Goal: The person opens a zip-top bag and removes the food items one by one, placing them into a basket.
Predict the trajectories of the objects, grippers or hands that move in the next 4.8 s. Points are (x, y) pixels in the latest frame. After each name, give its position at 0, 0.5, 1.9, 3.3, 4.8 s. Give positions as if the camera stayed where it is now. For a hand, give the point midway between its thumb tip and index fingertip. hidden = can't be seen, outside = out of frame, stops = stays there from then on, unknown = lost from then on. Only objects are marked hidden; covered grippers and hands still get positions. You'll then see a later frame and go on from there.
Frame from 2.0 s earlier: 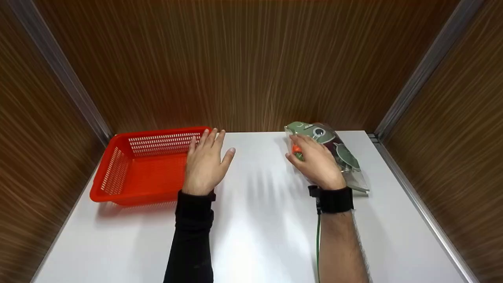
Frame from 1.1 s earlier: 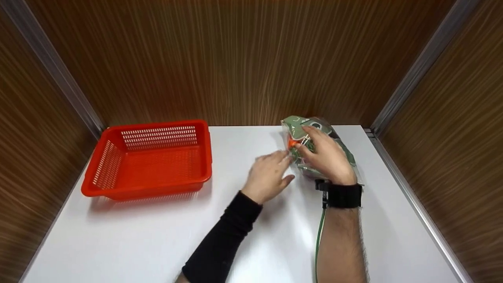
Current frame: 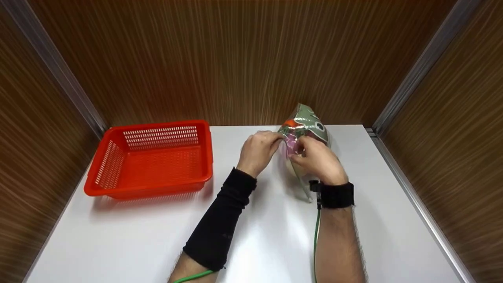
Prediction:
clear zip-top bag with green print: (303, 140) (289, 144) (273, 147) (263, 145) (271, 141)
round yellow fruit: hidden (272, 156) hidden (266, 146) (279, 139)
left hand: (286, 137) (276, 127) (294, 165) (275, 131) (242, 130)
right hand: (297, 152) (279, 159) (287, 136) (295, 132) (320, 118)

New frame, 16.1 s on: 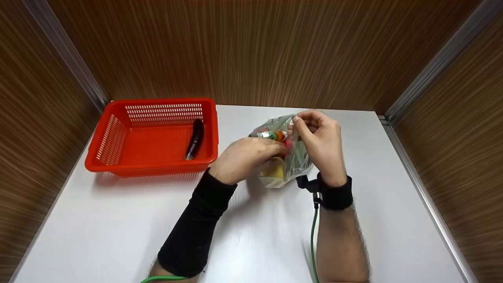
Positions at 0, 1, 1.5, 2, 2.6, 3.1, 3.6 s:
orange carrot with green top: (280, 137) (279, 147) (279, 150) (278, 145) (276, 146) (273, 148) (263, 142)

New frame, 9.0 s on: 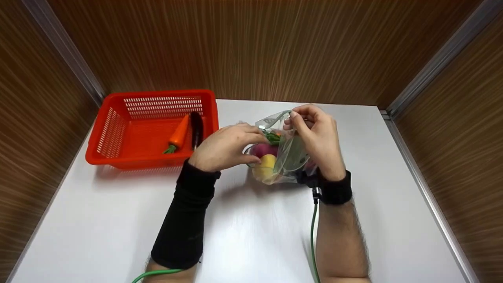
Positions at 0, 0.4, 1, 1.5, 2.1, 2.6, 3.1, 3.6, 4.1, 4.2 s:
round yellow fruit: (265, 167) (265, 167) (270, 169) (272, 169) (273, 165) (274, 168) (275, 161) (272, 153) (251, 134) (244, 130)

